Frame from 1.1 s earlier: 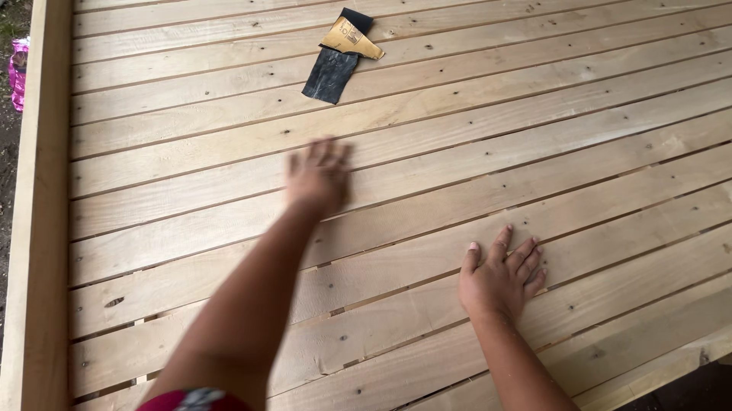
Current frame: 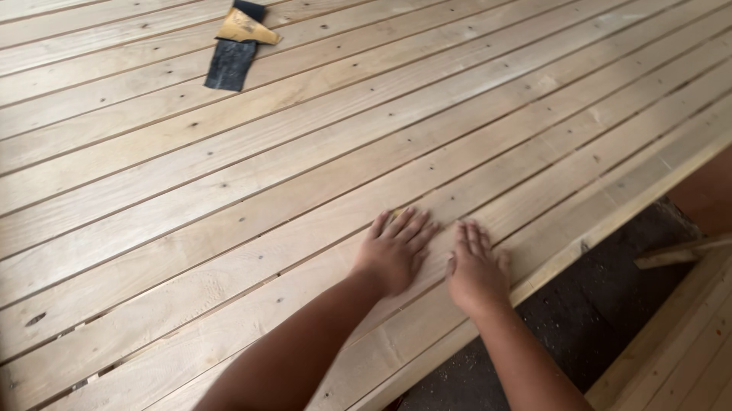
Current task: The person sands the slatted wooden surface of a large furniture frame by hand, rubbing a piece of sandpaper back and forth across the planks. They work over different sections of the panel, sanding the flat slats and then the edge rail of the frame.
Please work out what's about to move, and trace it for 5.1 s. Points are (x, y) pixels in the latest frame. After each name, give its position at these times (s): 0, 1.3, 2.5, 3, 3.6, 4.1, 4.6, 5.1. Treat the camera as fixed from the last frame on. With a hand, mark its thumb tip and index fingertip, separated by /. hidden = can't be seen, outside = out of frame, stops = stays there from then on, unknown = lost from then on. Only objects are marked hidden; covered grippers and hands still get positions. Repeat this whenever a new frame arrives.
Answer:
small tan piece of sandpaper: (399, 217) hidden hidden (494, 211) (499, 147) (502, 103) (437, 117) (361, 133)
left hand: (417, 257)/(427, 225) (536, 233)/(556, 213) (501, 175)/(501, 147) (473, 218)/(482, 183) (395, 258)/(363, 241) (525, 122)/(507, 101) (437, 116)/(417, 93) (367, 120)/(338, 112)
right hand: (452, 252)/(465, 223) (546, 254)/(570, 233) (565, 145)/(567, 125) (541, 136)/(545, 115) (533, 123)/(536, 98) (525, 106)/(515, 84) (510, 96)/(505, 71) (508, 87)/(502, 63)

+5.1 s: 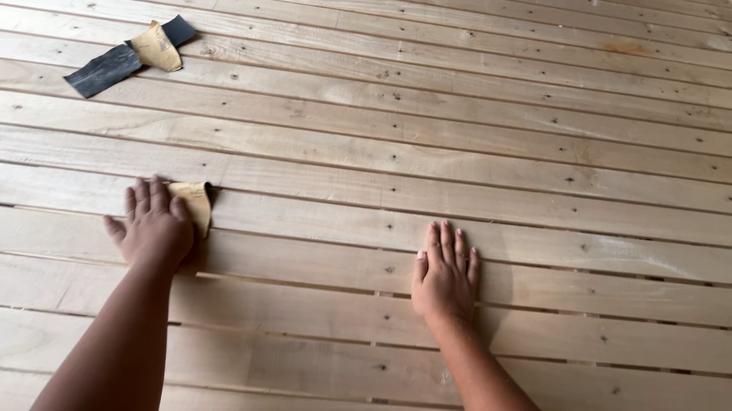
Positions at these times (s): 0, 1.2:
small tan piece of sandpaper: (191, 207) (421, 210)
left hand: (202, 198)/(187, 172) (418, 225)/(412, 190)

